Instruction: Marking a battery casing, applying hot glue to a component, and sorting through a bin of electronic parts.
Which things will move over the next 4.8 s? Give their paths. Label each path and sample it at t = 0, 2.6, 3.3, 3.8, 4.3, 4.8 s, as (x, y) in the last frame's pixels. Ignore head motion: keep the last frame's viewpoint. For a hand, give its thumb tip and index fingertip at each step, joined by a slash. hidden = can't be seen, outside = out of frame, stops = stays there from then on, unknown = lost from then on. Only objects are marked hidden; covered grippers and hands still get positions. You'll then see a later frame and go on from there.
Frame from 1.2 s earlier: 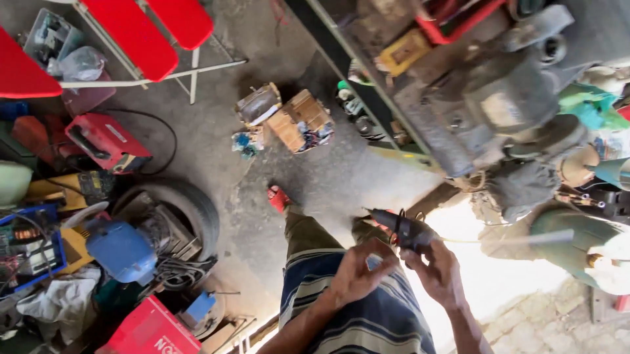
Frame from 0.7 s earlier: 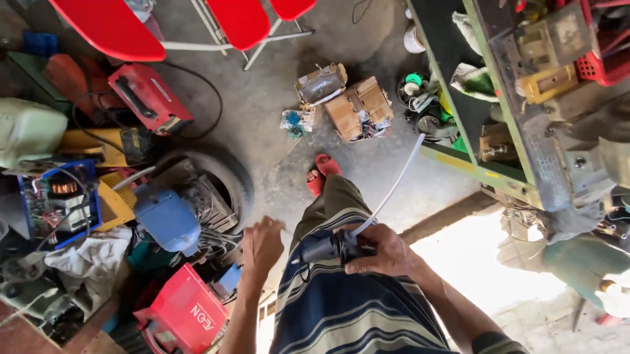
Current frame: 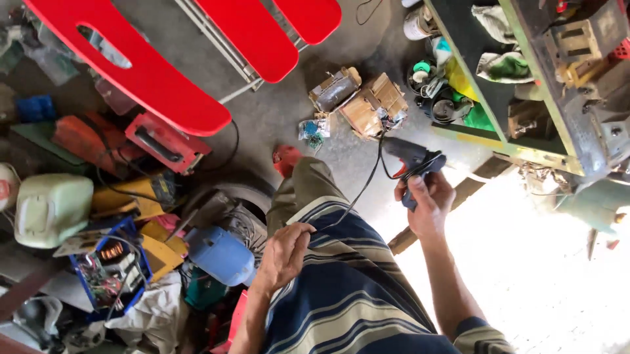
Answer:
blue-grey hot glue gun: (415, 162) outside outside outside outside outside
left hand: (305, 232)/(316, 228) outside outside outside outside outside
right hand: (415, 176)/(413, 169) outside outside outside outside outside

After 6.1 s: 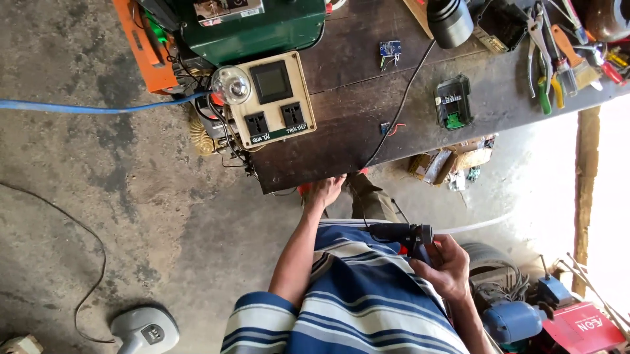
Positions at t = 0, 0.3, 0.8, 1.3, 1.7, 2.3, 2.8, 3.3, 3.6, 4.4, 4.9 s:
blue-grey hot glue gun: (406, 235) (406, 223) (391, 228) (389, 219) (380, 222) (371, 212) (360, 233) (375, 228) (380, 208) (402, 236) (378, 224)
black soldering iron power cord: (396, 120) (404, 79) (333, 47) (328, 53) stops
left hand: (341, 177)/(337, 180) (291, 191)/(299, 207) (228, 112)/(221, 121) (316, 215)/(312, 192) (256, 211)/(251, 207) (330, 231)/(313, 193) (323, 215)/(329, 207) (316, 217)/(321, 200) (347, 250)/(355, 243) (301, 225)/(302, 221) (390, 254)/(394, 195)
right hand: (411, 264)/(420, 242) (411, 253)/(417, 229) (391, 255)/(402, 224) (392, 248)/(402, 218) (384, 249)/(392, 217) (376, 241)/(379, 215) (376, 253)/(372, 224) (391, 248)/(388, 219) (384, 233)/(392, 209) (404, 261)/(414, 223) (386, 247)/(386, 205)

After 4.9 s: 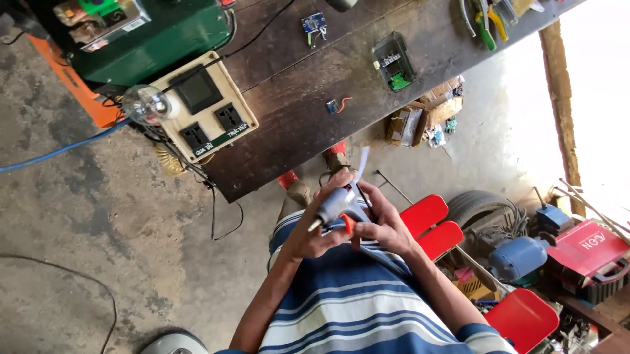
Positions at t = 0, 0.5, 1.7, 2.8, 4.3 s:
blue-grey hot glue gun: (337, 206) (247, 212) (309, 161) (322, 136) (348, 112)
left hand: (354, 234)/(343, 174) (263, 205)/(268, 198) (323, 161)/(320, 153) (341, 135)/(336, 123) (244, 303)/(240, 307)
right hand: (350, 227)/(344, 185) (347, 186)/(346, 167) (394, 97)/(394, 96) (437, 84)/(435, 82) (342, 132)/(341, 147)

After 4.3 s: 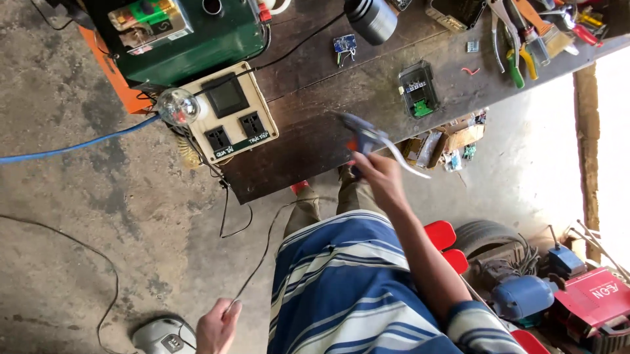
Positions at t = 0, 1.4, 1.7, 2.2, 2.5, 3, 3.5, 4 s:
blue-grey hot glue gun: (364, 135) (332, 113) stops
left hand: (239, 306)/(235, 308) (98, 345)/(116, 322) (255, 337)/(228, 303) (312, 298)/(318, 283) (260, 236)/(239, 209) (270, 192)/(274, 176) (243, 122)/(254, 115) (247, 123)/(254, 113)
right hand: (356, 156)/(354, 169) (327, 245)/(323, 233) (278, 247)/(270, 241) (286, 228)/(274, 215) (273, 218)/(270, 206) (279, 198)/(274, 171) (336, 194)/(332, 184) (346, 176)/(346, 161)

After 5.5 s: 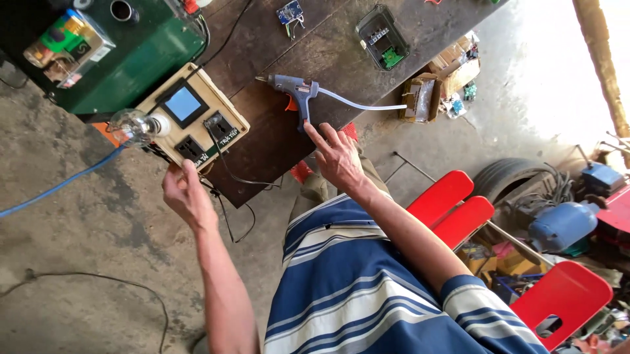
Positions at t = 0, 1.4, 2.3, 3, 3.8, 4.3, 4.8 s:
blue-grey hot glue gun: (297, 90) (293, 101) (302, 73) (302, 73) (302, 73) hidden hidden
left hand: (189, 164)/(179, 163) (314, 131)/(303, 132) (340, 75)/(330, 95) (314, 221)/(316, 228) (379, 261)/(384, 255) (390, 299)/(393, 290) (284, 286)/(286, 279)
right hand: (317, 152)/(306, 126) (357, 164)/(360, 135) (391, 168)/(390, 158) outside (374, 138)/(369, 141) (314, 327)/(312, 326) outside

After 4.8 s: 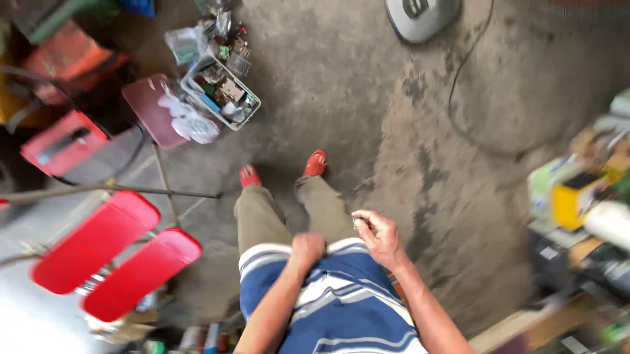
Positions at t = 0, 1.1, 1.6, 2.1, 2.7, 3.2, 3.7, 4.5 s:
small blue circuit module: (356, 222) (236, 33) (243, 42) hidden hidden hidden hidden hidden
clear plastic parts bin: (222, 92) (222, 92) (226, 94) (238, 107) stops
small grey bag of wired parts: hidden (211, 74) (211, 74) (211, 74) (222, 78) (219, 81) (216, 72) (211, 56)
circuit board with metal heatsink: (232, 90) (232, 90) (232, 90) (232, 90) (241, 106) (237, 112) stops
small clear zip bag of components: hidden (215, 104) (215, 104) (215, 104) (232, 121) (235, 124) stops
left hand: (320, 241)/(316, 246) (246, 127)/(247, 126) (264, 108)/(259, 107) (268, 112)/(266, 115) (249, 102)/(242, 101) (244, 108)/(236, 109) (238, 92)/(232, 91) (247, 93)/(236, 85)
right hand: (358, 223)/(353, 216) (233, 38)/(228, 42) (244, 46)/(244, 51) (237, 84)/(226, 87) (224, 72)/(225, 73) (221, 74)/(221, 76) (223, 80)/(210, 78) (213, 45)/(214, 40)

